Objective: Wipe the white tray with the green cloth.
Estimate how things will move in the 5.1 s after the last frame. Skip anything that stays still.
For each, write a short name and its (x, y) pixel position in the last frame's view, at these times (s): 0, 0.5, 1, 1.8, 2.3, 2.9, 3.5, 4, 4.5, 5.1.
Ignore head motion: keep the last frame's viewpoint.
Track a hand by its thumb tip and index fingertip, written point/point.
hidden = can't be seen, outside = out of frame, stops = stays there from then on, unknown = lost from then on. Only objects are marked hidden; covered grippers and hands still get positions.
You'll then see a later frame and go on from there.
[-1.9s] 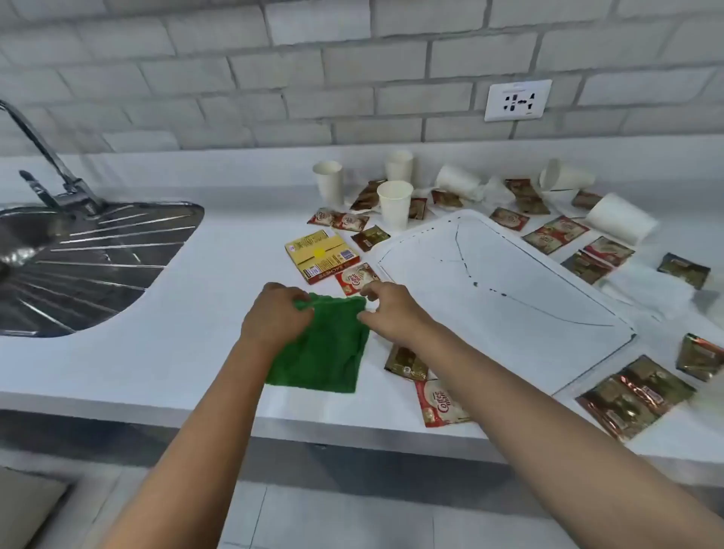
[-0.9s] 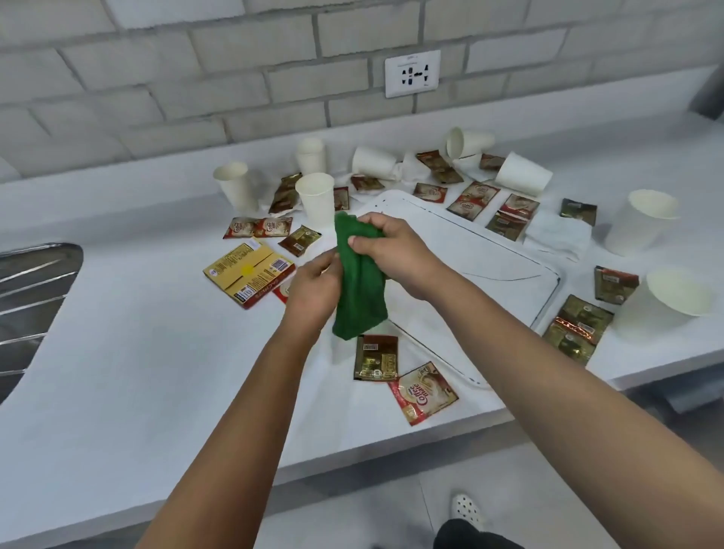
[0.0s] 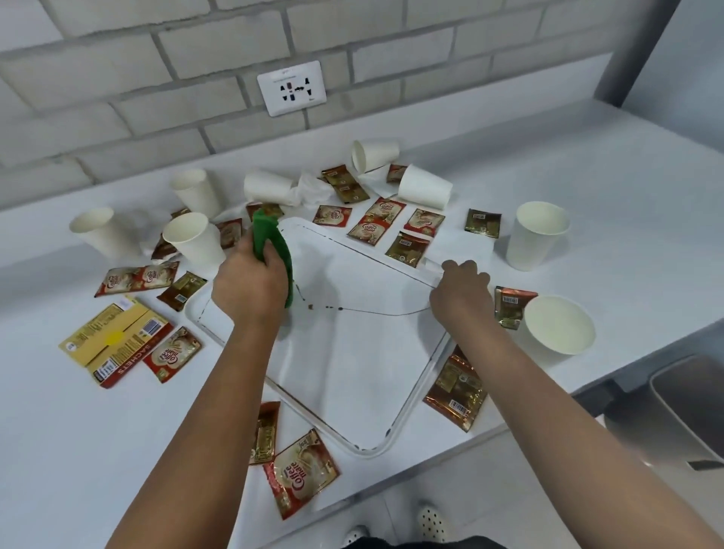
green cloth: (273, 255) (272, 285) (360, 297) (380, 307) (377, 288) (381, 310) (394, 326) (410, 307) (371, 315) (351, 343)
left hand: (262, 244)/(256, 236) (290, 280)/(290, 261) (373, 307)/(391, 289) (405, 319)/(413, 300) (406, 294)/(409, 276) (407, 319)/(418, 302) (426, 333)/(436, 325) (444, 315)/(453, 301) (404, 313)/(417, 303) (378, 343)/(401, 340)
right hand: (448, 289)/(450, 270) (465, 300)/(462, 296) (468, 296)/(463, 288) (473, 294)/(455, 291) (469, 297)/(461, 290) (464, 296)/(454, 288) (462, 296)/(455, 291) (464, 295)/(459, 292) (469, 296)/(460, 295) (476, 296)/(462, 291)

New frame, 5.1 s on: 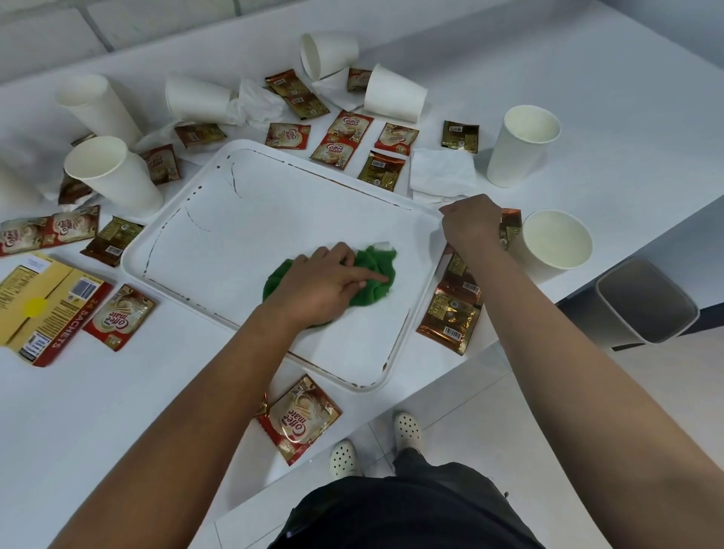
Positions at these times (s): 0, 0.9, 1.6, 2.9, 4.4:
green cloth: (333, 281) (340, 264) (342, 321) (325, 341) (239, 307)
left hand: (363, 277)/(386, 271) (373, 259)/(388, 249) (387, 331)/(404, 316) (369, 367)/(371, 371) (276, 317)/(279, 328)
right hand: (459, 218)/(443, 214) (417, 295)/(428, 263) (425, 294)/(430, 264) stops

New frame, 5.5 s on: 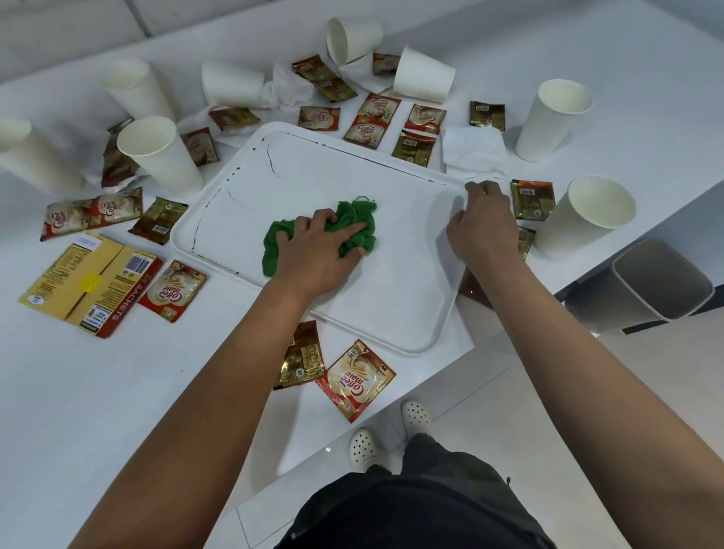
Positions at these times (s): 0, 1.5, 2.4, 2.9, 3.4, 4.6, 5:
green cloth: (321, 235) (331, 189) (328, 185) (412, 201) (331, 206) (336, 188) (305, 179)
left hand: (360, 244)/(360, 219) (367, 179)/(362, 163) (364, 176)/(357, 160) (458, 199)/(456, 182) (368, 189)/(348, 168) (364, 171)/(356, 153) (343, 168)/(335, 153)
right hand: (465, 213)/(472, 185) (483, 198)/(470, 183) (483, 198)/(469, 177) (473, 200)/(463, 187) (477, 200)/(470, 182) (413, 209)/(421, 202) (413, 209)/(420, 206)

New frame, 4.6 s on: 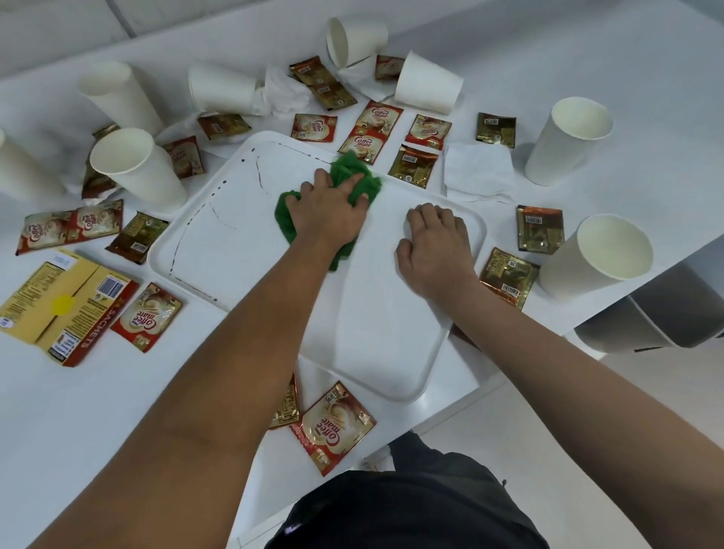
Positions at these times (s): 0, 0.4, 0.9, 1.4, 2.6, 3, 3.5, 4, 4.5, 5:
green cloth: (327, 207) (295, 195) (302, 197) (351, 212) (298, 195) (255, 174) (280, 209) (282, 198) (256, 187) (245, 239)
left hand: (357, 191)/(350, 169) (335, 187)/(328, 168) (336, 181)/(329, 166) (390, 202)/(391, 188) (325, 178)/(322, 164) (279, 153)/(268, 146) (306, 183)/(299, 169) (306, 172)/(297, 158) (274, 156)/(249, 147) (254, 203)/(216, 194)
right hand: (406, 238)/(418, 226) (406, 237)/(416, 231) (405, 237)/(414, 226) (401, 234)/(413, 228) (373, 214)/(376, 211) (374, 213)/(375, 213) (364, 201)/(362, 193) (343, 197)/(343, 189) (344, 198)/(347, 199) (345, 198)/(347, 202)

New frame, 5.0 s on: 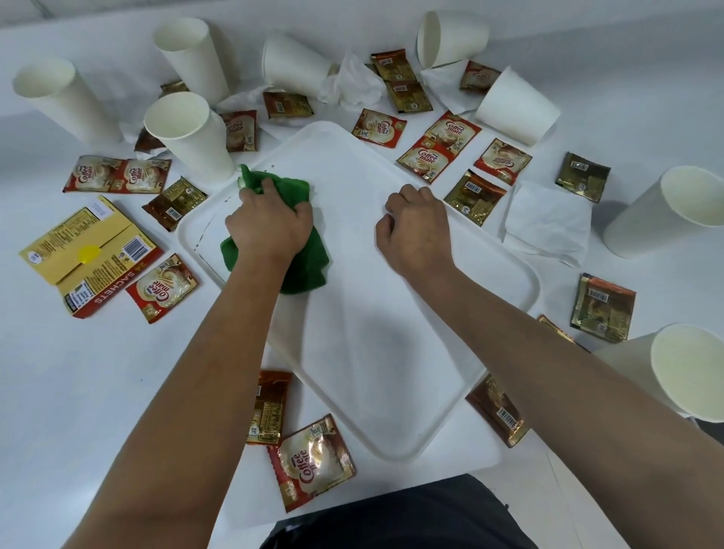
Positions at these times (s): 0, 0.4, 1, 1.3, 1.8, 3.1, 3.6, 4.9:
green cloth: (277, 231) (298, 191) (323, 188) (338, 202) (297, 192) (319, 215) (323, 234) (284, 191)
left hand: (296, 197)/(261, 177) (321, 165)/(294, 145) (362, 173)/(356, 150) (376, 179)/(364, 154) (323, 168)/(288, 153) (352, 188)/(331, 165) (188, 221)/(184, 189) (165, 215)/(179, 205)
right hand: (391, 215)/(392, 218) (389, 216)/(391, 222) (388, 217)/(391, 220) (388, 214)/(391, 219) (389, 209)/(391, 207) (390, 211)/(394, 206) (356, 206)/(364, 179) (263, 201)/(271, 158)

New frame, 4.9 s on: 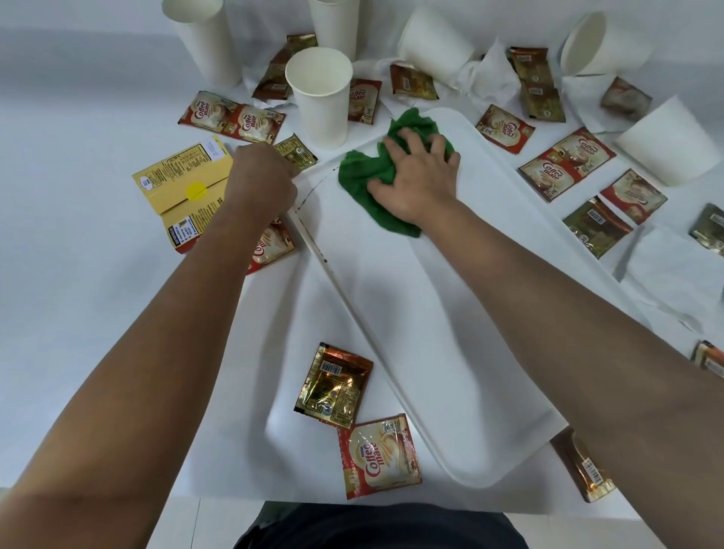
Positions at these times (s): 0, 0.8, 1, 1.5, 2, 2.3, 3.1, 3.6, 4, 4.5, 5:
green cloth: (391, 173) (417, 186) (412, 182) (361, 203) (337, 213) (353, 227) (349, 211) (357, 225) (380, 251) (391, 246) (392, 265)
left hand: (275, 170)/(286, 163) (276, 177)/(283, 172) (279, 181)/(285, 180) (280, 176)/(289, 166) (275, 187)/(291, 171) (279, 180)/(291, 171) (281, 187)/(283, 172) (272, 177)/(282, 171) (274, 174)/(283, 173) (287, 210)/(284, 189) (290, 211)/(281, 178)
right hand: (371, 179)/(387, 136) (397, 196)/(437, 137) (388, 188)/(423, 133) (340, 213)/(339, 159) (326, 224)/(294, 192) (361, 238)/(315, 224) (326, 230)/(296, 190) (356, 233)/(306, 225) (382, 257)/(330, 261) (374, 258)/(336, 223) (389, 279)/(342, 282)

